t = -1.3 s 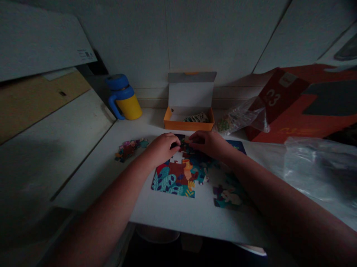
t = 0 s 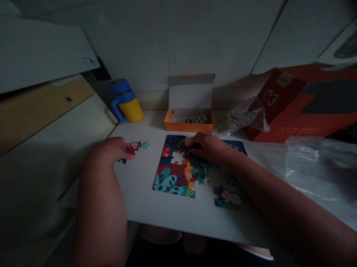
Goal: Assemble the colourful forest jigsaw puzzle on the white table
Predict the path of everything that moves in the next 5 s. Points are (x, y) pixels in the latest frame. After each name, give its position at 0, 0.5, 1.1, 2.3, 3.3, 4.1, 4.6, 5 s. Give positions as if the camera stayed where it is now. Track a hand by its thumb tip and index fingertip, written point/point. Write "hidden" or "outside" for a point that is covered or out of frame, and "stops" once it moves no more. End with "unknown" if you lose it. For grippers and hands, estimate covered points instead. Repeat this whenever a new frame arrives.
right hand: (192, 151)/(190, 147) (192, 151)/(190, 147) (192, 151)/(190, 147) (192, 151)/(190, 147) (192, 151)/(190, 147) (192, 150)/(190, 147) (192, 146)/(192, 145) (198, 141)/(196, 137)

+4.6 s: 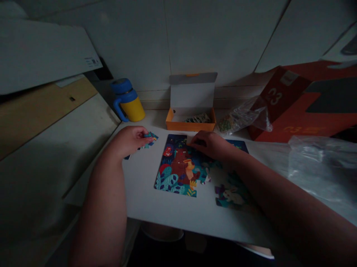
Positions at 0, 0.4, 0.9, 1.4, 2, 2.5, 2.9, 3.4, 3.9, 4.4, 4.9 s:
dark teal edge puzzle piece: hidden (191, 138) (205, 138) (204, 140) stops
joined puzzle section with white rabbit: (236, 189) (236, 189) (236, 189) (236, 189) (236, 189) (246, 188) (247, 188) (244, 188) (241, 187) (239, 187) (238, 187)
right hand: (193, 145)/(193, 144) (199, 140)/(197, 136) (213, 134)/(210, 131) (213, 138)/(211, 136) (212, 141)/(211, 140) (226, 149)/(223, 141) (227, 149)/(226, 144) (225, 148)/(224, 141) (221, 147)/(220, 139) stops

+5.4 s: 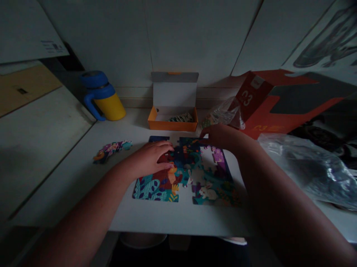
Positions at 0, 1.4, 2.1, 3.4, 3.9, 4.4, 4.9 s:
pink feather puzzle piece: hidden (112, 145) (180, 143) (210, 150) (210, 149) (208, 150) (205, 151)
blue puzzle piece with yellow moon: hidden hidden (162, 144) (152, 151) (165, 144) (179, 146) (194, 132)
left hand: (172, 164)/(175, 151) (118, 151)/(111, 147) (170, 148)/(169, 147) (162, 150)/(160, 147) (167, 147)/(167, 137) (175, 150)/(178, 140) (161, 142)/(163, 141)
right hand: (200, 142)/(201, 139) (199, 143)/(197, 140) (176, 147)/(172, 145) (205, 153)/(206, 150) (204, 154)/(204, 151) (190, 148)/(189, 146) (193, 136)/(195, 130)

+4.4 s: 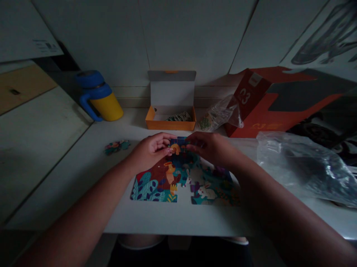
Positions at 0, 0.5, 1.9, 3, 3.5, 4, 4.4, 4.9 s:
blue puzzle piece with yellow moon: (177, 146) (192, 131) (171, 142) stops
teal and pink peacock puzzle piece: hidden hidden hidden (138, 138) (190, 132) (201, 151) (203, 151) (203, 153)
left hand: (173, 150)/(176, 140) (159, 142)/(161, 140) (144, 146)/(145, 140) (140, 143)/(141, 135) (169, 149)/(170, 134) (168, 153)/(169, 150) stops
right hand: (188, 148)/(187, 146) (191, 136)/(193, 129) (170, 144)/(170, 144) (173, 143)/(171, 140) (191, 132)/(191, 129) (205, 153)/(208, 151) (208, 156)/(206, 152) (211, 161)/(210, 159)

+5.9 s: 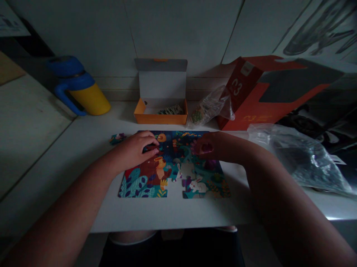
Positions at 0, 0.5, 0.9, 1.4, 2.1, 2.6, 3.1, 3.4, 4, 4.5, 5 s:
teal puzzle piece with purple flower: hidden hidden hidden hidden (119, 136) (117, 131) (173, 146) (176, 145) (183, 152) (176, 186) (175, 191)
light turquoise puzzle piece: hidden hidden hidden hidden (111, 136) (125, 136) (172, 157) (171, 156) (165, 148) stops
left hand: (158, 149)/(159, 147) (158, 150)/(159, 147) (150, 142)/(149, 141) (140, 138)/(139, 140) (122, 144)/(115, 137) (126, 137)/(120, 133) (171, 154)/(171, 151) (170, 152)/(169, 150) (164, 146)/(165, 144) stops
right hand: (201, 157)/(198, 155) (198, 157)/(199, 155) (196, 155)/(200, 156) (194, 153)/(200, 154) (194, 146)/(202, 149) (195, 145)/(202, 148) (177, 152)/(176, 150) (176, 149)/(177, 150) (185, 153)/(188, 155) (178, 186)/(175, 179) (176, 186)/(182, 181)

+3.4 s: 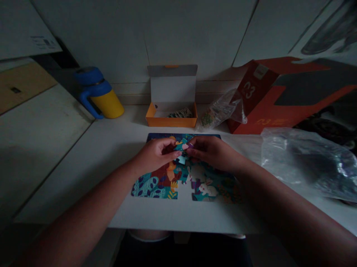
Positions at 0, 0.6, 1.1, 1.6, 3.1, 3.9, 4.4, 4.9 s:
teal puzzle piece with purple flower: (187, 148) (193, 155) (186, 188) (185, 193) (184, 193) (187, 190) stops
light turquoise puzzle piece: (182, 158) (176, 150) (177, 151) (177, 152) (179, 150) (192, 152) (198, 160) (197, 169)
left hand: (181, 155)/(180, 153) (174, 148)/(175, 146) (174, 150)/(176, 147) (175, 150)/(176, 148) (175, 150)/(177, 145) (179, 151)/(180, 148) (179, 153)/(181, 151) (180, 155)/(181, 154)
right hand: (187, 152)/(188, 153) (195, 155)/(198, 158) (189, 188)/(185, 181) (187, 189)/(192, 183) (183, 185)/(186, 180) (195, 158)/(194, 154) (203, 162)/(189, 158) (200, 173)/(192, 169)

